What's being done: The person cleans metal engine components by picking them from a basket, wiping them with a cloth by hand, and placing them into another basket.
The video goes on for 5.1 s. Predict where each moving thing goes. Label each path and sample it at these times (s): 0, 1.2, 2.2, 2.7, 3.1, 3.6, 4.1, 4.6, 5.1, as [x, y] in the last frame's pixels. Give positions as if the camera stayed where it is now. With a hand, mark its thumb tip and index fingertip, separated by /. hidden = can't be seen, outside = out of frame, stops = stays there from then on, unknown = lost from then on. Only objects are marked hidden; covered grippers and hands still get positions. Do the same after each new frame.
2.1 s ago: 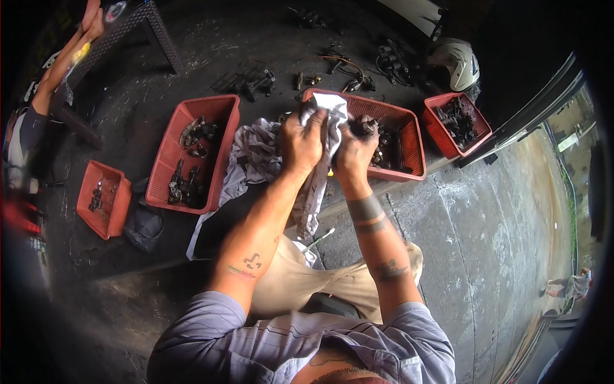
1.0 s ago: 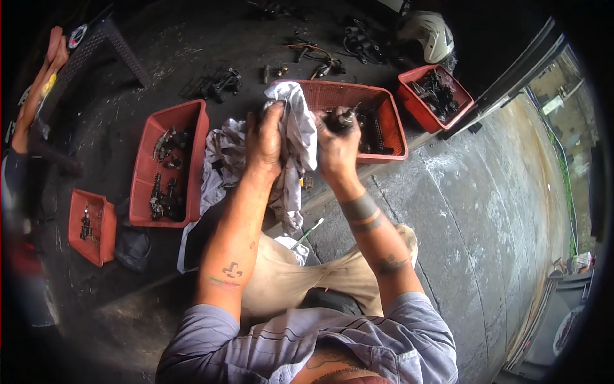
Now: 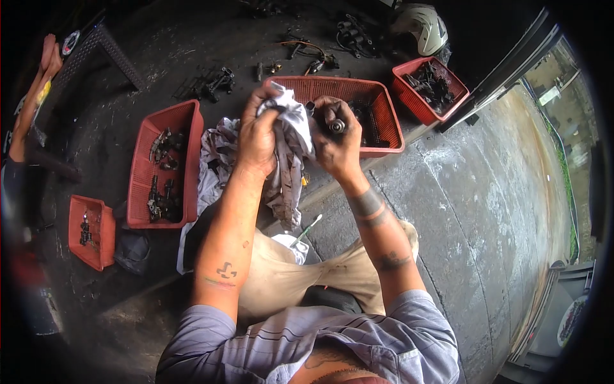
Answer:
stained white cloth: [291, 134] [307, 145] [257, 182] [276, 177] [261, 161] [267, 186] [279, 176] [257, 133] [282, 159]
small dark metal engine part: [313, 108] [350, 173] [258, 94] [156, 153] hidden hidden hidden hidden hidden
dark metal part with silver tip: [335, 123] [377, 193] [297, 112] [174, 118] [260, 73] [252, 99] [259, 104] [302, 104] [315, 106]
left hand: [274, 96]/[280, 90] [303, 130]/[305, 104] [232, 91]/[235, 101] [259, 106]/[251, 109] [221, 97]/[236, 84] [244, 94]/[256, 100] [252, 99]/[263, 99] [241, 98]/[240, 90] [290, 109]/[294, 98]
right hand: [309, 117]/[319, 111] [320, 169]/[338, 159] [262, 101]/[265, 101] [159, 135]/[166, 116] [266, 62]/[264, 57] [259, 95]/[260, 91] [262, 99]/[259, 92] [298, 89]/[298, 91] [299, 108]/[301, 90]

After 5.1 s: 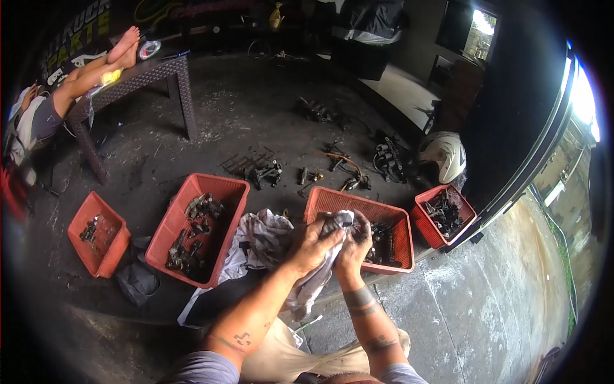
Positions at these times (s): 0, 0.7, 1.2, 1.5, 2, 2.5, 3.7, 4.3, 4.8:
stained white cloth: [321, 264] [316, 259] [318, 241] [322, 267] [310, 267] [316, 274] [304, 285] [301, 258] [304, 251]
dark metal part with silver tip: [355, 228] [346, 228] [350, 238] [346, 237] [333, 238] [340, 229] [248, 181] hidden hidden
left hand: [339, 227]/[342, 218] [325, 215]/[329, 214] [305, 207]/[310, 199] [324, 215]/[323, 210] [316, 215]/[318, 205] [315, 206]/[309, 196] [322, 231]/[315, 215] [309, 209]/[296, 205] [310, 206]/[304, 203]
right hand: [343, 226]/[348, 212] [329, 233]/[341, 206] [332, 229]/[337, 219] [338, 237]/[344, 225] [329, 247]/[337, 235] [337, 229]/[336, 236] [243, 189]/[252, 169] [382, 231]/[382, 226] [380, 232]/[380, 227]

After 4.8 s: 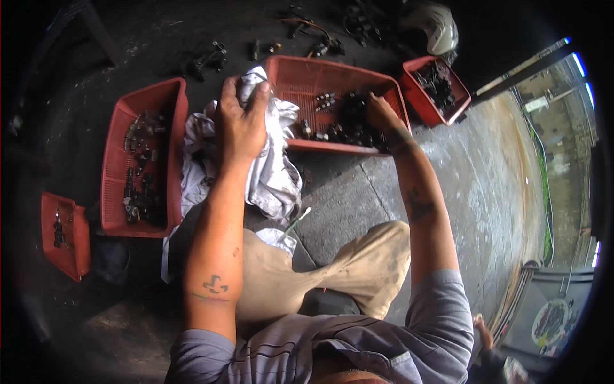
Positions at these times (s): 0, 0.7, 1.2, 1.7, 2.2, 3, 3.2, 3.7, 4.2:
stained white cloth: [272, 149] [297, 159] [267, 159] [317, 161] [296, 170] [290, 171] [290, 176] [284, 152] [313, 154]
black cylindrical engine part: [363, 104] [321, 97] [299, 126] [351, 115] [323, 116] [318, 122] [302, 126] [340, 137] [341, 152]
left hand: [266, 81]/[257, 80] [293, 93]/[294, 80] [242, 80]/[247, 79] [330, 114]/[317, 79] [281, 100]/[286, 80] [262, 103]/[287, 100] [267, 110]/[290, 101] [250, 104]/[268, 79] [308, 121]/[316, 117]
right hand: [364, 105]/[363, 99] [307, 92]/[309, 88] [305, 127]/[302, 107] [320, 94]/[315, 90] [298, 118]/[304, 76] [282, 133]/[294, 101] [280, 143]/[289, 107] [332, 136]/[347, 114] [332, 149]/[343, 117]

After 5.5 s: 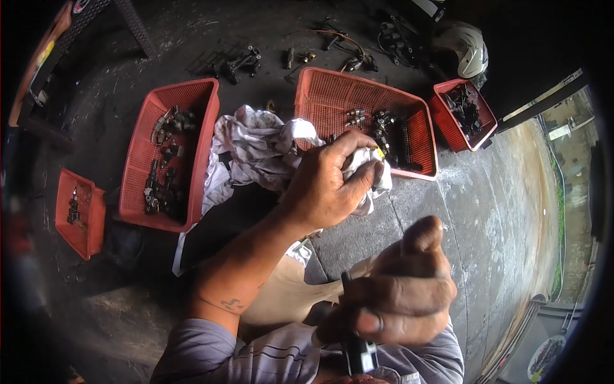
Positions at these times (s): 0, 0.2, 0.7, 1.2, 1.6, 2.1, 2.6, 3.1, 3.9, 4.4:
stained white cloth: [366, 178] [372, 189] [288, 183] [309, 202] [316, 190] [318, 192] [312, 196] [309, 200] [308, 198] [307, 195]
black cylindrical engine part: [357, 331] [348, 328] [227, 128] [276, 55] hidden hidden hidden hidden hidden hidden
black cylindrical engine part: hidden hidden hidden hidden hidden hidden hidden [392, 125] [358, 144] [352, 146]
left hand: [376, 165]/[375, 151] [384, 188]/[380, 171] [370, 212]/[370, 196] [326, 163]/[324, 147] [328, 120]/[321, 109] [330, 123]/[323, 110] [328, 127]/[313, 104] [327, 137]/[321, 121] [339, 125]/[335, 109] [320, 111]/[333, 112]
right hand: [331, 315]/[347, 311] [306, 312]/[342, 311] [234, 142]/[223, 119] [273, 61]/[272, 36] [399, 123]/[397, 111] [384, 129]/[380, 116] [390, 119]/[387, 105] [382, 125]/[382, 119] [354, 143]/[344, 122] [346, 137]/[343, 121]

